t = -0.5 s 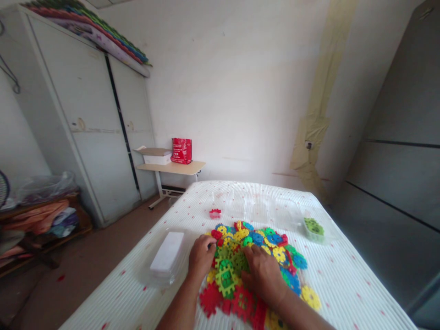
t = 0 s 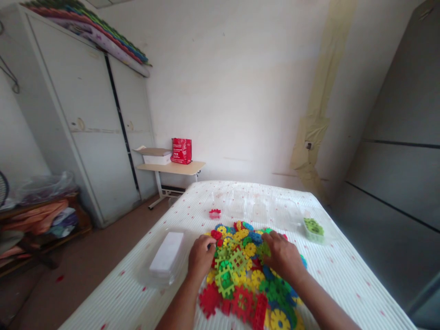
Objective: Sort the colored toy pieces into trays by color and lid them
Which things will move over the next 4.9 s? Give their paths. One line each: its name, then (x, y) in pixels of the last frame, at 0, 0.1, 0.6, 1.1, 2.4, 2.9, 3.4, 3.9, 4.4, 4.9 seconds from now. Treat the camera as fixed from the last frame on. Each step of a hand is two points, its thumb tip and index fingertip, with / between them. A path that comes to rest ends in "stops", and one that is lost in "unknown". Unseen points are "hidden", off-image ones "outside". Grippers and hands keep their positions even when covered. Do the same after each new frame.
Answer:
light green square toy piece: (263, 250) (265, 248) (261, 250) (262, 251) (263, 251) (264, 252) (264, 253) (263, 254) (317, 221) (312, 225)
right hand: (268, 254)/(264, 241) (270, 249)/(267, 236) (259, 249)/(266, 245) (258, 258)/(268, 241) (264, 260)/(268, 243) (269, 263)/(268, 243) (272, 266)/(266, 242) (269, 266)/(266, 244) (320, 226)/(320, 216) (322, 232)/(313, 222)

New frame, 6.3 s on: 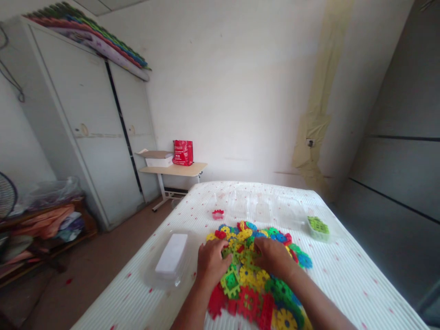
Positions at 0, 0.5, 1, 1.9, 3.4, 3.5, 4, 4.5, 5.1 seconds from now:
light green solid toothed piece: hidden (233, 248) (229, 246) (236, 245) (239, 244) (242, 243) (338, 217) (336, 228) (336, 228)
left hand: (229, 255)/(229, 245) (225, 248)/(230, 240) (222, 241)/(224, 234) (230, 244)/(231, 235) (235, 246)/(232, 235) (235, 245)/(232, 234) (232, 243)/(230, 235) (230, 242)/(229, 236) (222, 246)/(226, 244)
right hand: (261, 258)/(258, 254) (275, 242)/(275, 243) (276, 246)/(272, 245) (247, 256)/(243, 252) (247, 247)/(245, 241) (252, 243)/(249, 238) (346, 219)/(343, 216) (336, 225)/(339, 221) (255, 243)/(249, 235)

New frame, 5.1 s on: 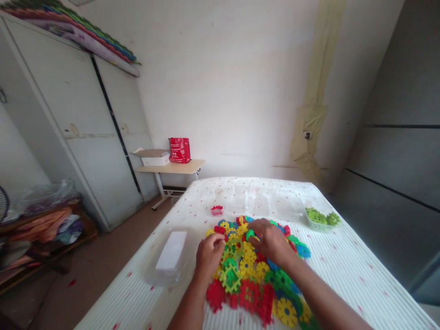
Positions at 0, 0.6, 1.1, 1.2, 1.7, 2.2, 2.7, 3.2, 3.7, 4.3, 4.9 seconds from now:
light green toothed toy piece: hidden hidden (229, 239) (230, 239) (232, 243) (234, 240) (236, 239) (235, 238) (283, 223) (331, 208) (320, 214)
light green toothed ring piece: hidden hidden hidden hidden (231, 250) (232, 250) (233, 242) (233, 241) (232, 236) stops
left hand: (222, 242)/(225, 239) (222, 255)/(225, 254) (223, 238)/(222, 237) (224, 237)/(223, 236) (227, 240)/(229, 235) (233, 244)/(230, 234) (234, 245)/(231, 235) (231, 246)/(231, 235) (228, 241)/(227, 231) stops
right hand: (254, 236)/(248, 229) (245, 250)/(241, 247) (254, 237)/(249, 226) (252, 239)/(247, 228) (244, 251)/(237, 244) (243, 250)/(237, 237) (243, 250)/(243, 243) (248, 241)/(246, 235) (341, 212)/(342, 212) (342, 209)/(340, 210) (329, 213)/(326, 213)

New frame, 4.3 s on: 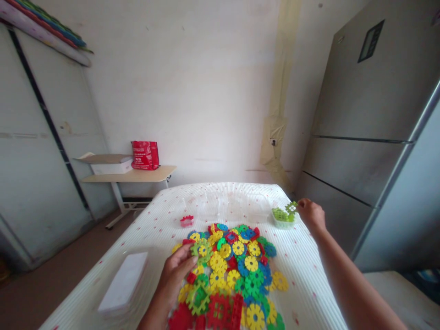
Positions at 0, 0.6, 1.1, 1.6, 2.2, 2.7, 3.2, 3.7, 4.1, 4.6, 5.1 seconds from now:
light green toothed toy piece: (291, 207) (284, 214) hidden hidden hidden hidden hidden hidden hidden hidden hidden
light green toothed ring piece: (201, 249) (202, 249) (203, 249) (203, 248) (274, 195) (276, 206) hidden hidden hidden hidden hidden
light green square frame piece: (199, 297) (199, 297) (199, 297) (199, 297) (199, 297) (199, 297) (199, 297) (199, 297) (199, 297) (195, 296) (201, 282)
left hand: (196, 256)/(196, 245) (196, 256)/(196, 244) (198, 256)/(198, 245) (201, 257)/(200, 245) (196, 251)/(193, 240) (197, 253)/(195, 242) (197, 253)/(195, 242) (188, 251)/(187, 247) (185, 252)/(187, 248) (186, 253)/(189, 250) (188, 253)/(189, 250)
right hand: (299, 207)/(298, 208) (290, 212)/(288, 212) (276, 209)/(274, 210) (211, 258)/(212, 255) (277, 194)/(277, 193) (277, 196)/(279, 194) (281, 202)/(283, 200) (251, 216)/(250, 217) (201, 312)/(202, 288) (200, 308)/(199, 296) (203, 299)/(205, 282)

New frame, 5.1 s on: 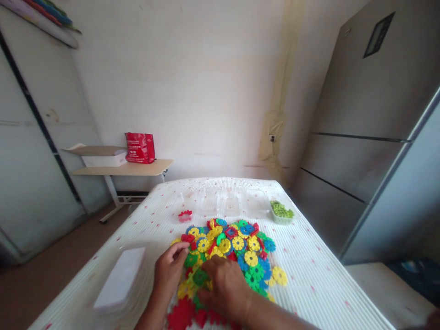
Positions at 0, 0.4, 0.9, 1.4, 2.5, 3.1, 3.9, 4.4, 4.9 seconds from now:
light green square frame piece: (201, 278) (225, 245) (282, 198) (278, 202) hidden hidden hidden hidden hidden
pile of colored toy pieces: (227, 267) (227, 267) (227, 267) (227, 267) (226, 266) (224, 256) (230, 262) stops
left hand: (188, 248)/(189, 246) (188, 249)/(189, 246) (190, 250)/(191, 247) (189, 250)/(190, 248) (216, 268)/(221, 258) (211, 299)/(218, 271) (193, 247)/(199, 240) (203, 252)/(204, 243) (203, 253)/(200, 239)
right hand: (203, 294)/(205, 277) (224, 252)/(223, 241) (283, 202)/(287, 201) (279, 201)/(284, 198) outside/(251, 296) (234, 294)/(230, 282) (259, 231)/(257, 231) stops

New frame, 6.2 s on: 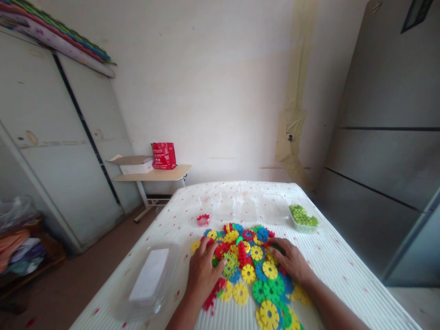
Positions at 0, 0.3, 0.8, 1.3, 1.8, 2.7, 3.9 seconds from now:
light green lattice square piece: (230, 264) (227, 261) (221, 260) (219, 260) (219, 257) (230, 257) (298, 208)
left hand: (220, 259)/(217, 245) (218, 258)/(218, 245) (213, 255)/(219, 250) (211, 253)/(217, 252) (210, 252)/(215, 249) (226, 257)/(221, 262) (217, 250)/(216, 249)
right hand: (272, 249)/(268, 242) (272, 248)/(267, 247) (271, 248)/(268, 253) (271, 246)/(270, 254) (271, 247)/(270, 254) (237, 276)/(233, 249) (294, 205)/(302, 205)

